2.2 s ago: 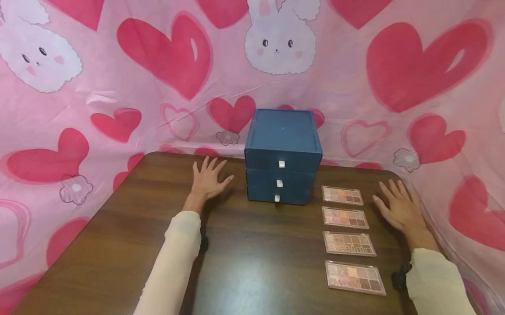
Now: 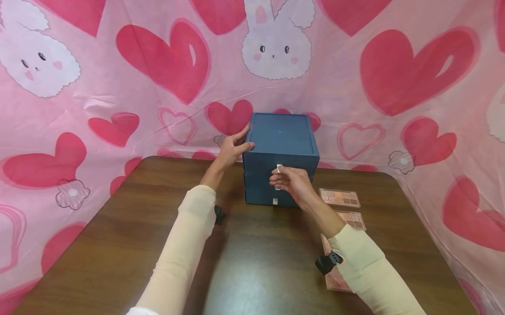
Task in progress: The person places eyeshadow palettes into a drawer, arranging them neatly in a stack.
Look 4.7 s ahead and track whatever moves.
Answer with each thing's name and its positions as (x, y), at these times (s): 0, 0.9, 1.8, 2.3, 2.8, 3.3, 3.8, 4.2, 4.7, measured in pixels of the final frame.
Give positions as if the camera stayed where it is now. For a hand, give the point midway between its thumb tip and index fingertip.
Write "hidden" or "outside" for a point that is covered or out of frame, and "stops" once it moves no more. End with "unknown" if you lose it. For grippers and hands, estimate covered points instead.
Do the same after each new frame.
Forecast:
blue drawer with white pull tab: (281, 164) (281, 169) (281, 178) (281, 185) (281, 193) (279, 202) stops
right hand: (276, 170) (275, 179) (274, 191) (274, 199) (272, 209) (269, 222) (269, 225) (280, 239) (335, 244)

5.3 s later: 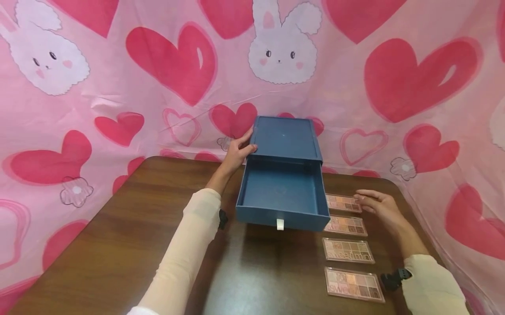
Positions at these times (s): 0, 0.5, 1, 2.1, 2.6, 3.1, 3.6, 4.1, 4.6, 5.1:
peach and brown eyeshadow palette: (342, 204) (342, 204) (343, 202) (346, 200) (349, 198) (354, 194) (357, 188) (342, 183) (306, 180) (283, 181)
right hand: (360, 197) (353, 200) (350, 205) (356, 205) (360, 203) (368, 198) (371, 193) (356, 186) (318, 184) (293, 184)

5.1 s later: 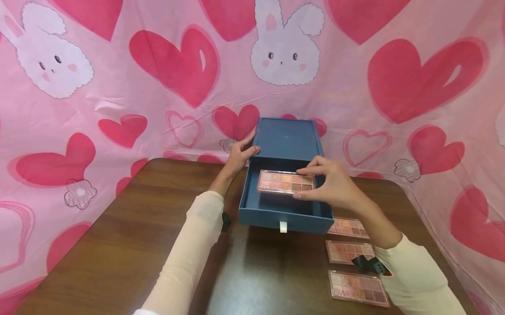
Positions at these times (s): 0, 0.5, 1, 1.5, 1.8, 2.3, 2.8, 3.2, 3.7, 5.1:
peach and brown eyeshadow palette: (286, 183) (273, 188) (272, 193) stops
right hand: (297, 186) (282, 190) (280, 197) (282, 186) (290, 186) (316, 190) (340, 193) (361, 203) (366, 220) (360, 232)

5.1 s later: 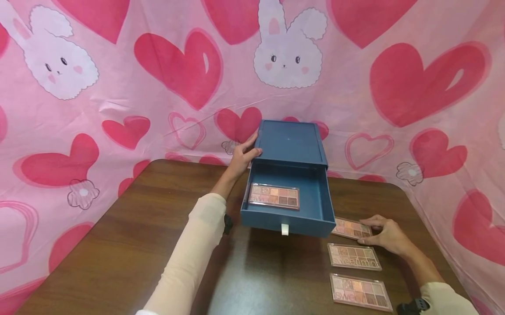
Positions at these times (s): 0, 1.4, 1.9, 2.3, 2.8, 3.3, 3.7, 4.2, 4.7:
pink and coral eyeshadow palette: (352, 230) (361, 205) (364, 198) (355, 195) (327, 195) (304, 191) (288, 189) (279, 193) (277, 192)
right hand: (362, 235) (377, 212) (383, 206) (374, 203) (341, 202) (319, 197) (302, 194) (290, 197) (289, 196)

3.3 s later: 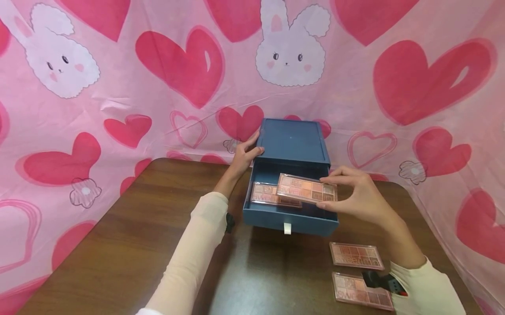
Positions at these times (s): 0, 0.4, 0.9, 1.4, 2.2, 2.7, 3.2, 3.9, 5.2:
pink and coral eyeshadow palette: (307, 190) (290, 187) (281, 192) stops
right hand: (321, 196) (304, 192) (293, 196) (291, 195) (304, 185) (341, 201) (356, 229) (368, 254) (368, 260)

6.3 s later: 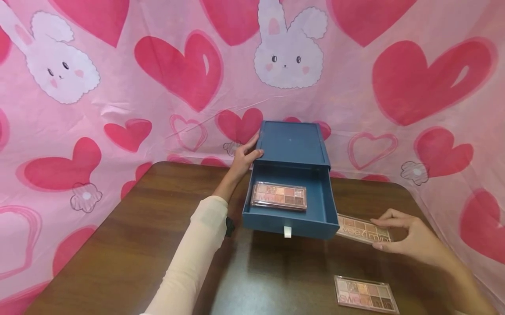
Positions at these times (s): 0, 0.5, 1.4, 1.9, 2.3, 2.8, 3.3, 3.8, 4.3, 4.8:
beige eyeshadow palette with lettering: (363, 231) (366, 216) (351, 197) (314, 190) (293, 190) (285, 193) stops
right hand: (374, 236) (381, 223) (366, 204) (327, 196) (306, 195) (295, 197) (293, 197) (306, 187) (335, 205) (358, 248)

